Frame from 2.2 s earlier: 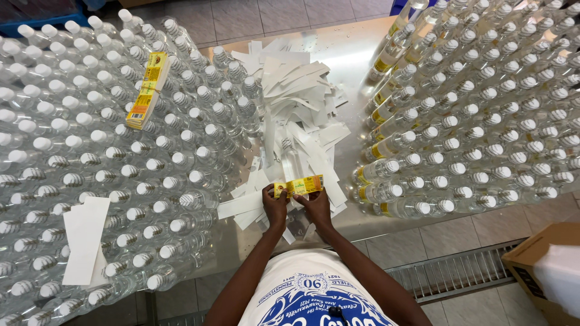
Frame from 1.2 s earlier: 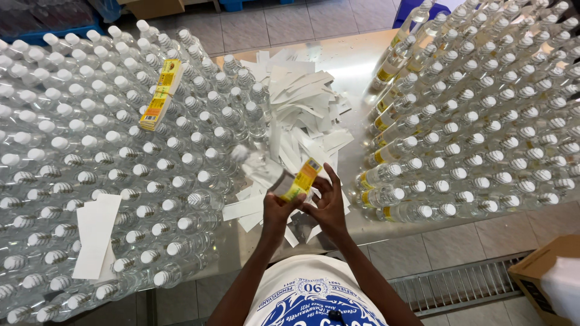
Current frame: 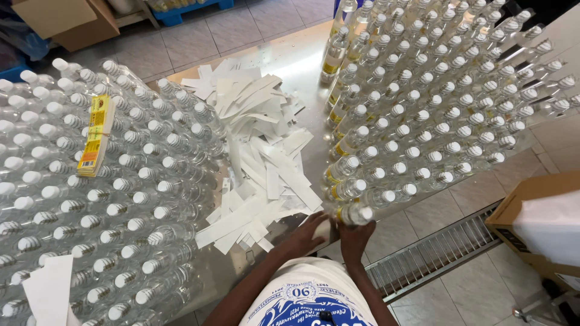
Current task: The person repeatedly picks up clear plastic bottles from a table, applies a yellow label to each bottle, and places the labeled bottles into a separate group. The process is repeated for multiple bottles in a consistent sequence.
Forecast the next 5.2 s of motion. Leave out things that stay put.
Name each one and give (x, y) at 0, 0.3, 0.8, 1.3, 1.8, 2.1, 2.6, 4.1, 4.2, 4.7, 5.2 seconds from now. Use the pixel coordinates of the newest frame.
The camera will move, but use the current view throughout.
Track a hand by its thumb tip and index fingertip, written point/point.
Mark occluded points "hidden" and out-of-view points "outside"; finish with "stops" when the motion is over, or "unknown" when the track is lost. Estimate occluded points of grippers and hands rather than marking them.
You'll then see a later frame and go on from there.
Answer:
clear plastic bottle: (351, 215) (347, 202) (339, 165) stops
yellow bottle label: (339, 216) (335, 204) (328, 171) stops
clear plastic bottle: (173, 234) (173, 234) (173, 234) (173, 234) (173, 234) (173, 234) (110, 305) (238, 197) stops
yellow bottle label: hidden hidden hidden hidden hidden hidden (59, 293) (240, 206) (240, 205) (252, 209) (262, 222)
stack of white-backed labels: (50, 292) (50, 292) (50, 292) (50, 292) (63, 295) (60, 291) (52, 301) (50, 315) stops
left hand: (326, 239)/(329, 216) (278, 233)/(279, 221) (239, 242)/(240, 231) (71, 317)/(56, 312) (71, 318)/(46, 317) (80, 313)/(46, 315) (71, 315)/(38, 320) (212, 220)/(208, 211) (225, 214)/(221, 209) (240, 209)/(242, 205) (232, 214)/(233, 209)
right hand: (335, 221)/(357, 213) (336, 211)/(352, 214) (321, 189)/(341, 175) (241, 216)/(237, 214) (189, 249)/(188, 225) (191, 245)/(186, 232) (177, 272)/(167, 248) (279, 185)/(275, 182) (257, 209)/(251, 202) (250, 219)/(248, 202) (260, 217)/(258, 199)

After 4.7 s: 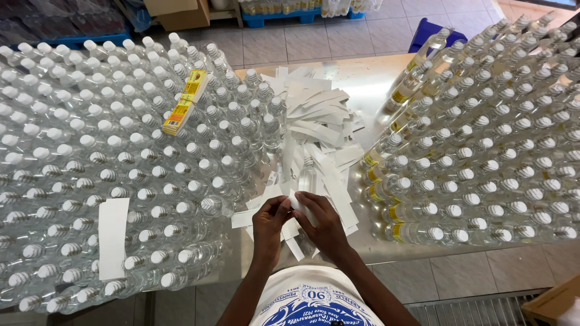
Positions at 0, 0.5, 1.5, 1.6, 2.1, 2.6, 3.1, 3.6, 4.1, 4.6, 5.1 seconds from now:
yellow bottle label: (298, 205) (304, 219) (313, 198) (316, 194) (309, 201) (299, 206) (311, 209) (313, 217) (307, 213) (308, 209) (323, 204)
left hand: (287, 202)/(288, 199) (280, 203)/(281, 199) (299, 227)/(293, 206) (291, 219)/(285, 210) (294, 207)/(295, 198) (295, 207)/(293, 201) (295, 210)/(288, 199) (282, 200)/(273, 186) (293, 205)/(295, 200) (306, 210)/(310, 206) (255, 200)/(263, 205)
right hand: (294, 212)/(297, 196) (304, 214)/(306, 197) (350, 189)/(348, 188) (356, 190)/(353, 190) (300, 213)/(304, 193) (300, 215)/(298, 200) (330, 202)/(327, 202) (346, 199)/(346, 195) (317, 204)/(315, 202) (313, 212)/(308, 208) (351, 199)/(348, 195)

